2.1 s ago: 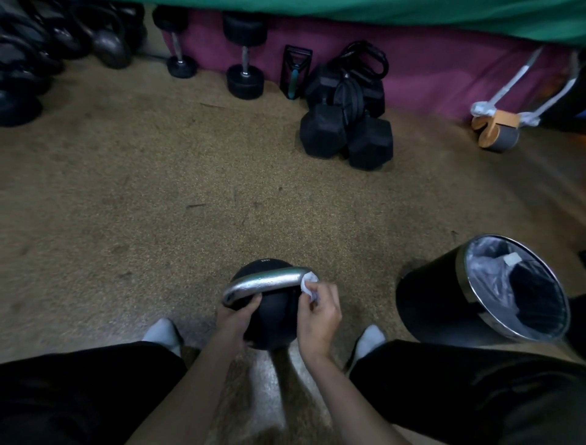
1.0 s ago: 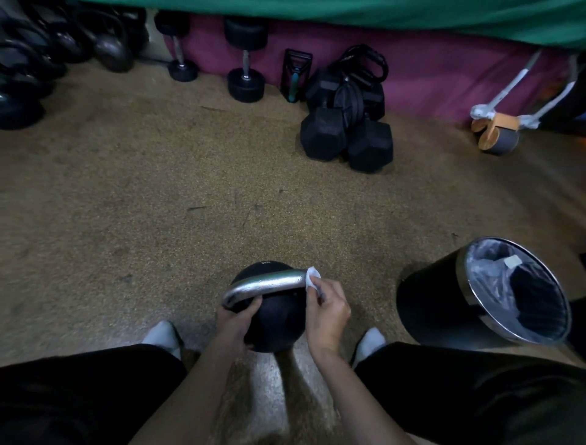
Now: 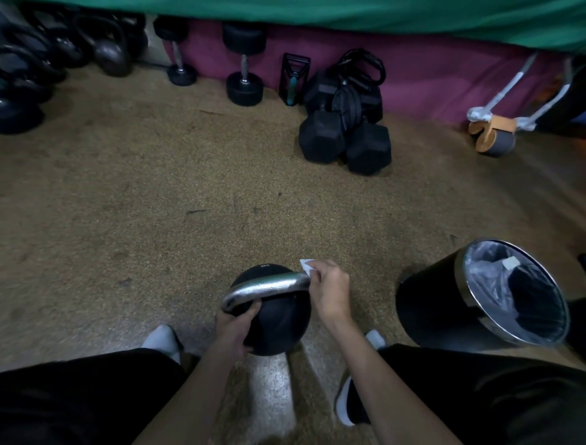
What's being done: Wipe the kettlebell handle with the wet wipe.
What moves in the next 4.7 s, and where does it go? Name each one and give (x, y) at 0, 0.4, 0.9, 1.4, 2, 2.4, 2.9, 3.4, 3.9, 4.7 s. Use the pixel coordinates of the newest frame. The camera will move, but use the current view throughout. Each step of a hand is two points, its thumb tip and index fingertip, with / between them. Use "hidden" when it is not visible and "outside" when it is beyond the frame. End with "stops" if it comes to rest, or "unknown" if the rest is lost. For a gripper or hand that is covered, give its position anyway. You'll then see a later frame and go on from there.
right hand: (319, 271)/(308, 261) (314, 267)/(300, 265) (296, 267)/(295, 270) (303, 266)/(296, 269) (299, 268)/(292, 270) (301, 267)/(291, 270) (310, 268)/(293, 268) (318, 271)/(302, 265) (320, 279)/(305, 270) (310, 286)/(305, 275)

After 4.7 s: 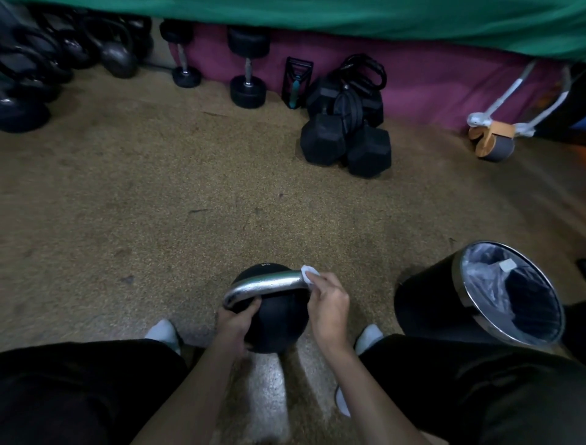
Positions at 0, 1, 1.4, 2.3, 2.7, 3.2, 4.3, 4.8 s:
white wet wipe: (309, 274) (311, 273) (311, 274) (311, 277) (315, 283) (309, 293) (309, 273) (299, 268)
right hand: (310, 283)/(305, 273) (314, 286)/(308, 273) (314, 286)/(308, 276) (314, 290)/(307, 283) (317, 294)/(311, 286) (309, 301)/(304, 294) (311, 278)/(307, 266) (309, 269)/(297, 264)

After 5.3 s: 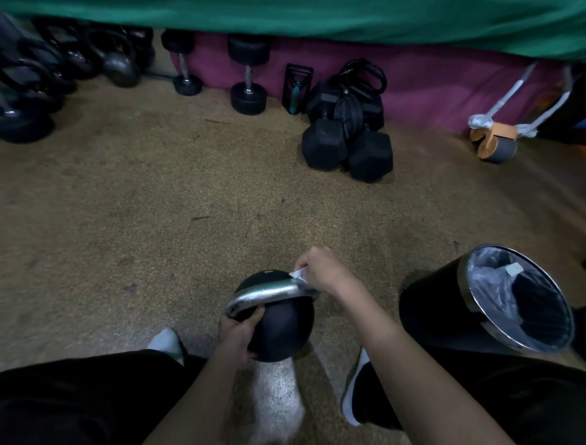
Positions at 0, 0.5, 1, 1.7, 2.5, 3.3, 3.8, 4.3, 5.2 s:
white wet wipe: (299, 274) (301, 274) (300, 274) (298, 276) (299, 276) (303, 275) (302, 278) (303, 282) (307, 287)
right hand: (305, 274)/(295, 275) (300, 273)/(299, 275) (306, 272)/(295, 275) (301, 275)/(295, 275) (313, 278)/(297, 272) (318, 282)/(299, 271) (313, 286)/(297, 281) (306, 289)/(296, 282) (307, 297)/(300, 284)

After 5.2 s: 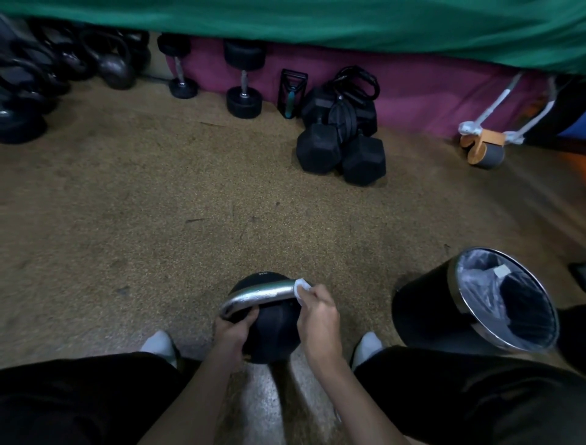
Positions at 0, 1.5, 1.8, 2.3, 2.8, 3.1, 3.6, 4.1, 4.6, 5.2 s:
white wet wipe: (301, 288) (300, 287) (302, 300) (294, 301) (299, 277) (291, 275) (288, 276) (286, 276) (289, 275) (292, 276)
right hand: (301, 298)/(294, 286) (296, 293)/(293, 283) (305, 309)/(297, 301) (296, 308)/(290, 301) (300, 280)/(296, 281) (300, 279)/(289, 279) (295, 278)/(284, 278) (289, 274)/(284, 279) (294, 274)/(286, 280) (294, 280)/(288, 280)

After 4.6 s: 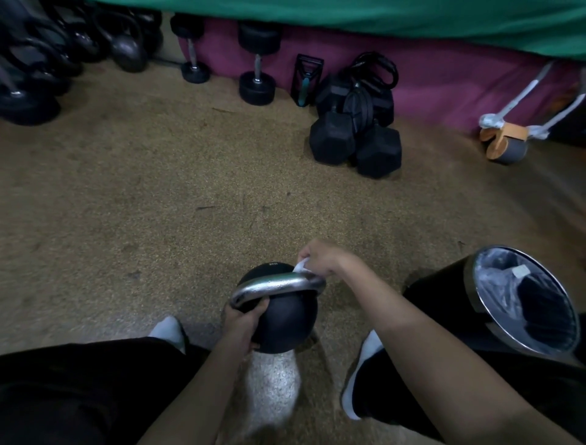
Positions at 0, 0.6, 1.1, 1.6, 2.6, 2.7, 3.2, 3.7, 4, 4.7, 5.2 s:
white wet wipe: (301, 267) (304, 268) (303, 268) (298, 271) (306, 271) (302, 270) (301, 274) (310, 279) (303, 280) (304, 279) (311, 283)
right hand: (307, 266)/(298, 271) (307, 272)/(300, 272) (308, 267)/(299, 271) (305, 272)/(295, 271) (320, 276)/(302, 269) (314, 273)/(299, 268) (303, 283)/(295, 276) (310, 293)/(304, 279) (303, 293)/(296, 278) (305, 291)/(298, 275) (312, 299)/(306, 288)

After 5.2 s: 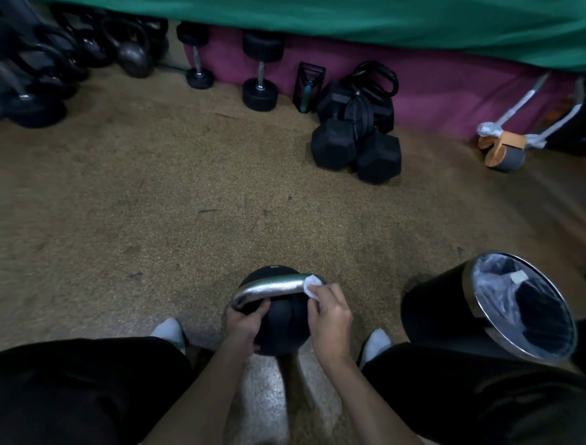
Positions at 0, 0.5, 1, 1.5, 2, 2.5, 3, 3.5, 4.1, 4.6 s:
white wet wipe: (312, 285) (301, 294) (308, 284) (303, 278) (292, 273) (295, 270) (298, 270) (298, 271) (297, 272) (293, 272)
right hand: (313, 301)/(307, 290) (301, 307)/(296, 293) (306, 296)/(303, 285) (300, 285)/(298, 279) (301, 273)/(292, 271) (298, 270)/(297, 276) (303, 270)/(295, 278) (299, 271)/(293, 273) (301, 276)/(291, 274) (299, 270)/(289, 273)

